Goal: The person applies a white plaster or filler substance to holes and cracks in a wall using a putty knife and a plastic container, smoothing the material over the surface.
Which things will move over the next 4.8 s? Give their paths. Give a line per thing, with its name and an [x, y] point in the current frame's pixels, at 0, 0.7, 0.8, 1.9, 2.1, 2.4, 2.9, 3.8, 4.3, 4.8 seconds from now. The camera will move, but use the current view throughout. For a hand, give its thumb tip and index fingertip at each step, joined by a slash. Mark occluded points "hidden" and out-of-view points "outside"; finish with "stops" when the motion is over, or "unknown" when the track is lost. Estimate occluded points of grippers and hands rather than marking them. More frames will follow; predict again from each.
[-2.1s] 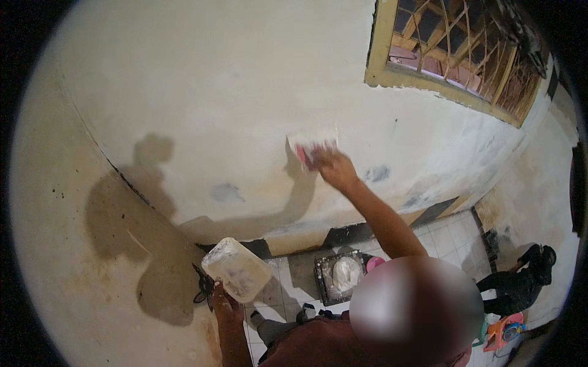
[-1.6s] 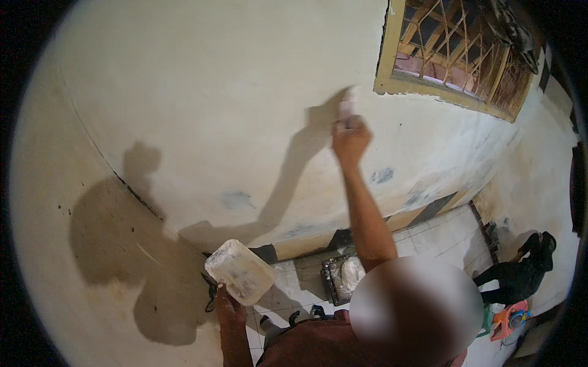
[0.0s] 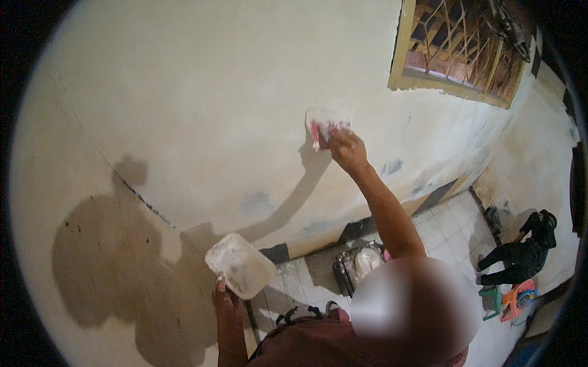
red putty knife: [328, 129] [236, 172] [228, 185] [319, 186] [309, 124] [293, 116] [333, 83] [279, 158] [200, 168] [257, 125]
rectangular plastic plaster container: [240, 266] [256, 259] [255, 261] [276, 255] [270, 254] [261, 257] [249, 268] [231, 272] stops
left hand: [220, 276]/[225, 267] [238, 269]/[244, 264] [238, 269]/[244, 265] [263, 264]/[262, 258] [253, 262]/[256, 255] [244, 268]/[247, 262] [231, 279]/[238, 274] [214, 283]/[221, 277] stops
right hand: [331, 146]/[324, 141] [247, 187]/[246, 182] [236, 202]/[232, 195] [326, 194]/[323, 194] [309, 147]/[310, 138] [300, 138]/[294, 132] [328, 100]/[332, 103] [290, 171]/[286, 167] [210, 192]/[205, 185] [268, 148]/[259, 138]

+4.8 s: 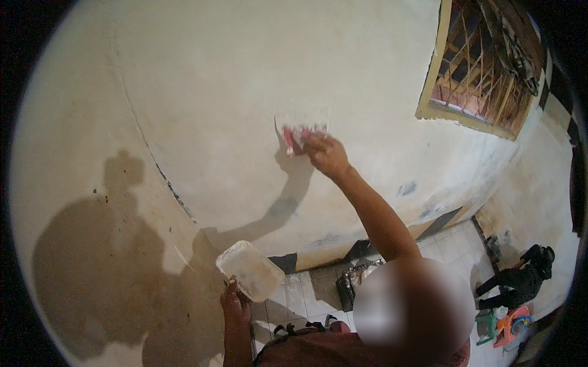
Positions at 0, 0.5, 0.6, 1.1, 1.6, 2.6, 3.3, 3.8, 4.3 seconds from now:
red putty knife: [303, 133] [355, 100] [308, 108] [312, 143] [364, 143] [343, 217] [329, 238] [325, 240] [319, 241]
rectangular plastic plaster container: [250, 271] [250, 273] [249, 273] [244, 274] [246, 276] [299, 252] [311, 245] [312, 246] [312, 250]
left hand: [232, 281]/[240, 273] [233, 280]/[239, 278] [232, 281]/[237, 279] [228, 282]/[235, 276] [230, 282]/[236, 278] [282, 258]/[282, 255] [304, 248]/[301, 245] [307, 250]/[303, 247] [319, 253]/[310, 247]
right hand: [311, 155]/[303, 144] [347, 117]/[351, 121] [301, 128]/[306, 128] [317, 167]/[314, 161] [364, 154]/[364, 150] [362, 220]/[355, 216] [337, 239]/[340, 241] [333, 241]/[335, 243] [325, 250]/[328, 248]

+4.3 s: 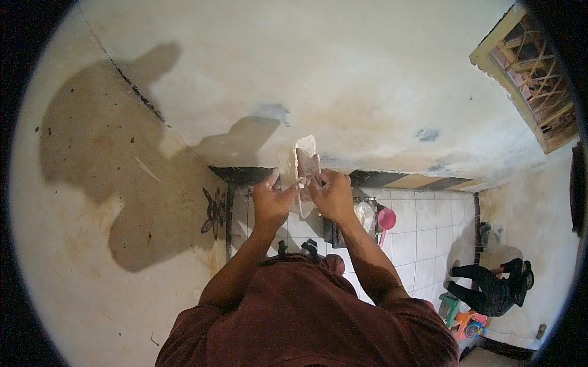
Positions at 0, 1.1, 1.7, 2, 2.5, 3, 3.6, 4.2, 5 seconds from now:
red putty knife: [308, 167] [310, 166] [317, 79] hidden hidden hidden hidden hidden hidden
rectangular plastic plaster container: [296, 176] [272, 168] [256, 166] [232, 171] [223, 170] [207, 180] [208, 187] [207, 189] [211, 192]
left hand: [303, 183]/[294, 171] [263, 178]/[267, 177] [239, 176]/[244, 174] [213, 181]/[221, 172] [202, 185]/[206, 188] [199, 208]/[190, 196] [190, 205]/[198, 201] [185, 204]/[194, 190] [191, 208]/[186, 193]
right hand: [312, 180]/[316, 178] [330, 171]/[321, 167] [344, 90]/[334, 78] unknown

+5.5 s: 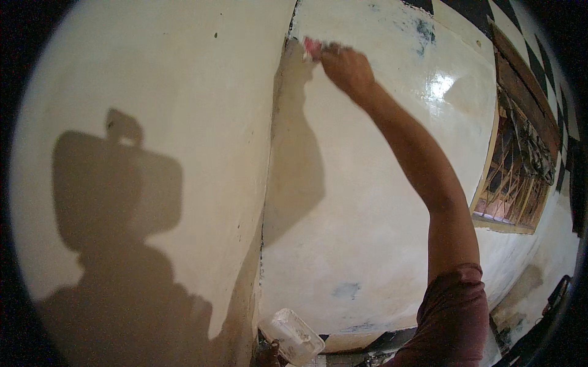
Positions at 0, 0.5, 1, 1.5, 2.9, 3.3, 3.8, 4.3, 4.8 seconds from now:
red putty knife: [323, 47] [331, 113] [341, 64] [318, 93] [468, 146] [301, 81] [476, 148] [300, 105] [444, 144]
rectangular plastic plaster container: [292, 336] [299, 335] [297, 338] [299, 344] [312, 341] [300, 348] [313, 340] stops
left hand: [277, 345]/[258, 333] [286, 346]/[271, 334] [287, 359]/[278, 346] [286, 359]/[279, 347] [295, 346]/[291, 338] [291, 359]/[283, 345] [298, 359]/[296, 343] [295, 347]/[293, 341] [294, 343]/[291, 338]
right hand: [328, 61]/[326, 58] [340, 129]/[331, 121] [346, 79]/[345, 74] [342, 102]/[326, 94] [478, 160]/[474, 151] [309, 87]/[302, 78] [489, 161]/[484, 152] [306, 120]/[302, 103] [458, 158]/[453, 153]

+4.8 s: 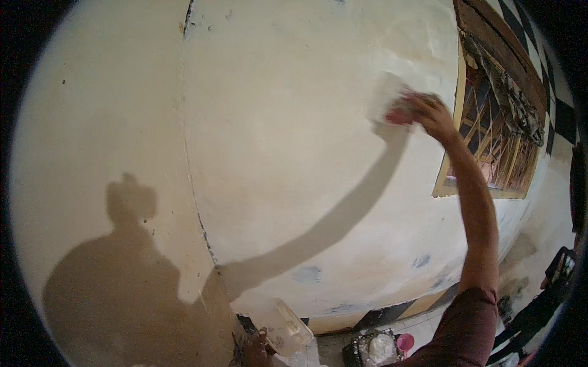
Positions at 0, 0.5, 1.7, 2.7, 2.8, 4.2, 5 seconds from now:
red putty knife: [395, 102] [372, 238] [359, 297] [373, 297] [375, 295] [413, 294] [471, 226]
rectangular plastic plaster container: [281, 327] [317, 305] [343, 302] [348, 302] [348, 302] [384, 304] [374, 312]
left hand: [262, 333]/[261, 328] [296, 307]/[299, 305] [337, 306]/[332, 303] [344, 307]/[339, 303] [345, 307]/[339, 302] [375, 306]/[372, 304] [362, 314]/[360, 310]
right hand: [415, 115]/[407, 110] [382, 257]/[376, 255] [366, 301]/[369, 302] [381, 301]/[377, 300] [386, 299]/[381, 297] [424, 301]/[419, 299] [461, 235]/[464, 232]

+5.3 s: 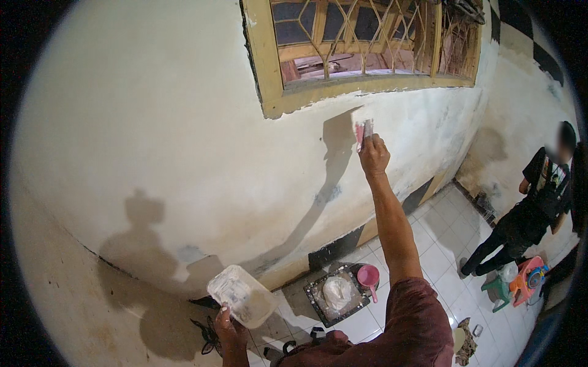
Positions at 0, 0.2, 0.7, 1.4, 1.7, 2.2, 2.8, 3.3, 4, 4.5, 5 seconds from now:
red putty knife: [364, 127] [356, 127] [378, 134] [384, 124] [385, 135] [393, 125] [411, 106] [326, 150] [376, 134] [267, 177] [369, 118]
rectangular plastic plaster container: [242, 296] [237, 300] [247, 289] hidden hidden hidden [253, 282] [248, 296] [249, 321] [283, 310] [333, 294]
right hand: [364, 140]/[367, 140] [361, 141]/[362, 141] [383, 148]/[382, 140] [387, 140]/[387, 132] [388, 145]/[389, 141] [399, 137]/[398, 129] [408, 116]/[410, 114] [330, 165]/[332, 156] [371, 152]/[374, 149] [285, 193]/[285, 190] [377, 136]/[378, 135]

